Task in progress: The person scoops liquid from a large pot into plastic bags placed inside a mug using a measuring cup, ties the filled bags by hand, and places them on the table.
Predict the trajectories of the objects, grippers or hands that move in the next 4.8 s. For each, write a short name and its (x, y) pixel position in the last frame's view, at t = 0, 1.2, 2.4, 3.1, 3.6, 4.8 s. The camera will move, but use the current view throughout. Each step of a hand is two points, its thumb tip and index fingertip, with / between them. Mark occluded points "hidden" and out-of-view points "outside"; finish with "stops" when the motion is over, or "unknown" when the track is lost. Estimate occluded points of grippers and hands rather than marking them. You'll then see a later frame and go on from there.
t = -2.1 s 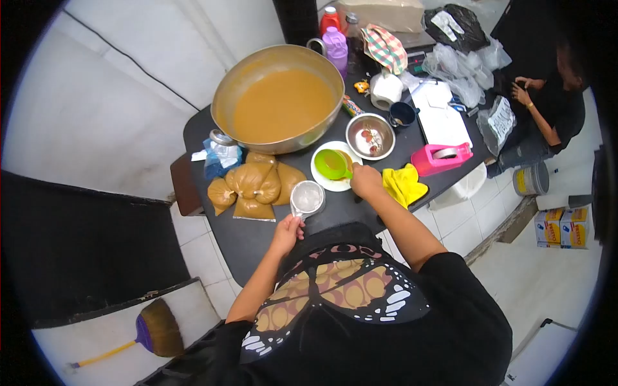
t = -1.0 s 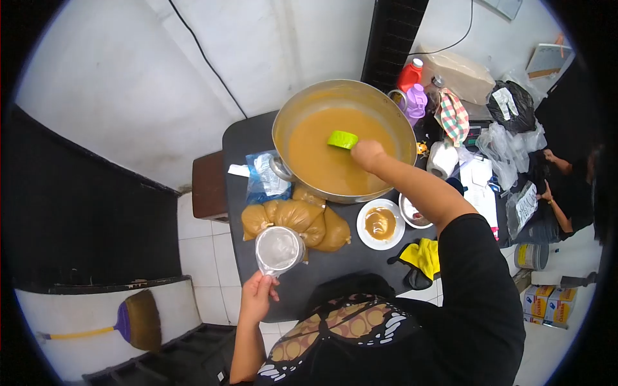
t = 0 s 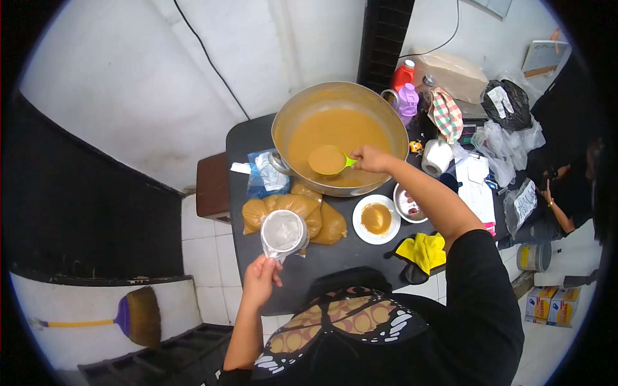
green measuring cup: (328, 160) (381, 179) (375, 97) (366, 92) (369, 85) (360, 67)
white printed mug: (284, 233) (309, 228) (346, 141) (347, 136) (347, 133) (349, 124)
clear plastic bag: (283, 231) (308, 224) (347, 132) (347, 125) (347, 122) (349, 113)
left hand: (270, 258)/(279, 266) (293, 251)/(300, 260) (336, 152)/(338, 165) (337, 144)/(340, 158) (337, 142)/(340, 156) (337, 132)/(341, 147)
right hand: (352, 168)/(354, 162) (408, 196)/(408, 189) (417, 105)/(416, 103) (407, 90)/(408, 87) (410, 80)/(409, 74) (402, 93)/(402, 85)

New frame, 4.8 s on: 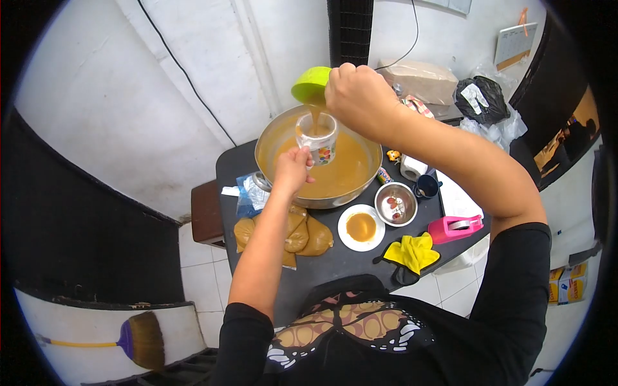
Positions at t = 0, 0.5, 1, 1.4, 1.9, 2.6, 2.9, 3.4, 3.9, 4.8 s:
green measuring cup: (312, 86) (333, 87) (330, 143) (324, 185) (322, 178) (340, 139) (348, 133) (351, 174) (364, 188) (342, 118)
white printed mug: (317, 138) (315, 136) (286, 138) (280, 137) (277, 139) (284, 147) (288, 150) (294, 150) (305, 153) (325, 157)
clear plastic bag: (316, 128) (314, 127) (284, 130) (279, 129) (276, 131) (282, 138) (287, 141) (292, 140) (305, 143) (324, 147)
left hand: (306, 146)/(311, 159) (304, 146)/(309, 158) (275, 152)/(281, 163) (268, 151)/(275, 162) (266, 153)/(272, 164) (273, 158)/(279, 170) (278, 160)/(284, 171) (282, 160)/(288, 171) (293, 162)/(298, 174) (313, 162)/(317, 173)
right hand: (351, 101)/(350, 95) (364, 94)/(369, 94) (347, 151)/(347, 150) (340, 184)/(339, 183) (347, 178)/(345, 174) (368, 144)/(368, 142) (376, 139)/(376, 138) (378, 180)/(379, 177) (391, 198)/(391, 192) (375, 118)/(376, 111)

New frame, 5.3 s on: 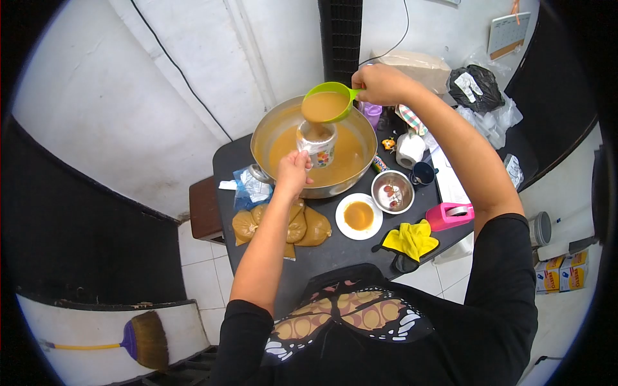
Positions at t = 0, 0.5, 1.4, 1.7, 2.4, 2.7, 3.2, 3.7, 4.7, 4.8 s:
green measuring cup: (328, 103) (323, 108) (326, 178) (329, 212) (338, 249) stops
white printed mug: (317, 145) (314, 151) (323, 209) (321, 239) (332, 258) (332, 259) stops
clear plastic bag: (316, 135) (313, 141) (321, 203) (320, 232) (332, 257) (332, 258) stops
left hand: (304, 150)/(310, 161) (301, 159)/(307, 170) (310, 222)/(316, 228) (308, 254)/(313, 258) (321, 273)/(324, 276) (319, 273)/(322, 273) (318, 269)/(316, 269) (319, 264)/(318, 263) (320, 267)/(323, 260) (320, 269)/(325, 260)
right hand: (362, 99)/(363, 92) (361, 100)/(360, 92) (370, 164)/(364, 152) (372, 212)/(371, 199) (370, 258)/(371, 246) (369, 260)/(372, 249) stops

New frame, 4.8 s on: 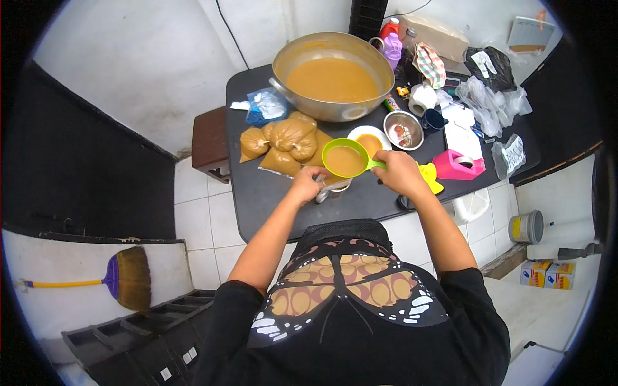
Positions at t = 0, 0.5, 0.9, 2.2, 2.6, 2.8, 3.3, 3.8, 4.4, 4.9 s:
green measuring cup: (347, 158) (348, 159) (348, 159) (343, 162) (341, 159) (340, 158) (337, 158) (334, 158) (329, 155) (326, 157)
left hand: (322, 185)/(328, 177) (324, 180)/(324, 164) (323, 180)/(322, 159) (321, 179)/(319, 153) (322, 179)/(318, 152) (324, 179)/(319, 152) (324, 178)/(318, 152) (322, 177)/(316, 151) (319, 177)/(312, 152) (318, 177)/(308, 153)
right hand: (376, 171)/(378, 161) (378, 172)/(380, 162) (377, 171)/(380, 161) (375, 165)/(376, 162) (372, 161)/(373, 159) (371, 161)/(372, 159) (367, 164)/(368, 161) (363, 164)/(364, 161) (359, 167)/(359, 164) (357, 172)/(357, 169)

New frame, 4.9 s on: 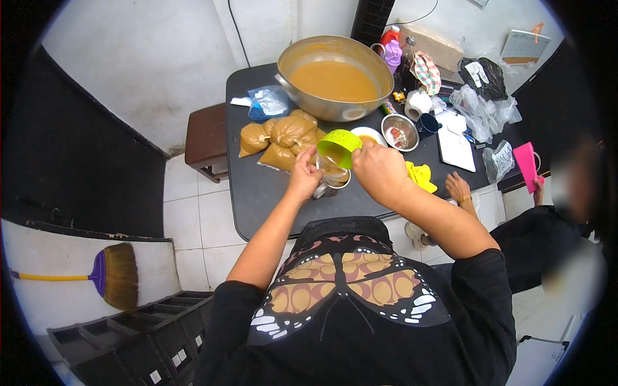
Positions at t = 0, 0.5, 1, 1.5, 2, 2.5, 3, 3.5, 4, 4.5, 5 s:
green measuring cup: (338, 148) (339, 150) (358, 144) (369, 144) (378, 136) stops
clear plastic bag: (331, 172) (332, 172) (332, 168) (333, 166) (333, 166) (338, 165) (343, 164) (346, 163) (347, 167) (345, 162) (347, 157)
left hand: (323, 172)/(313, 148) (322, 172)/(312, 147) (322, 172)/(314, 148) (321, 174)/(316, 149) (322, 174)/(320, 148) (321, 175)/(320, 151) (322, 177)/(330, 172) (330, 175)/(324, 175) (346, 158)/(340, 149) (337, 188)/(322, 166) (335, 186)/(325, 161)
right hand: (366, 163)/(367, 161) (368, 167)/(368, 165) (377, 162)/(382, 158) (376, 160)/(381, 157) (335, 158)/(338, 156) (350, 145)/(350, 146) (357, 146)/(351, 145) (363, 150)/(361, 146) (341, 167)/(337, 156) (338, 156)/(336, 154) (341, 147)/(343, 147)

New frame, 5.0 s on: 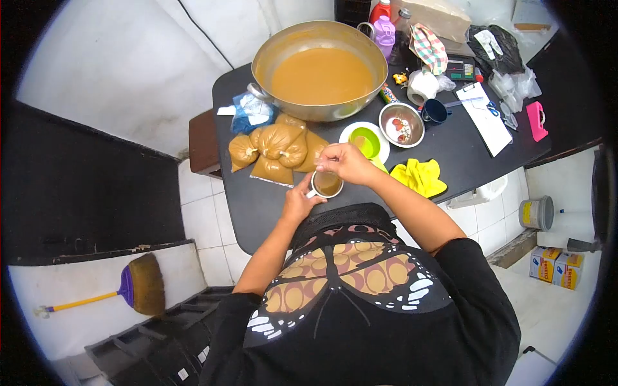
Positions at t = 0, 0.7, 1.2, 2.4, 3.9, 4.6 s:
clear plastic bag: (327, 178) (334, 178) (364, 163) (304, 141) (289, 144) (280, 135)
left hand: (325, 200)/(313, 172) (326, 190)/(316, 164) (357, 169)/(346, 120) (327, 108)/(327, 102) (301, 115)/(307, 101) (284, 112)/(282, 104)
right hand: (319, 167)/(322, 165) (332, 151)/(337, 150) (351, 115)/(362, 119) (270, 46)/(288, 43) (276, 38)/(287, 46) (304, 27)/(306, 36)

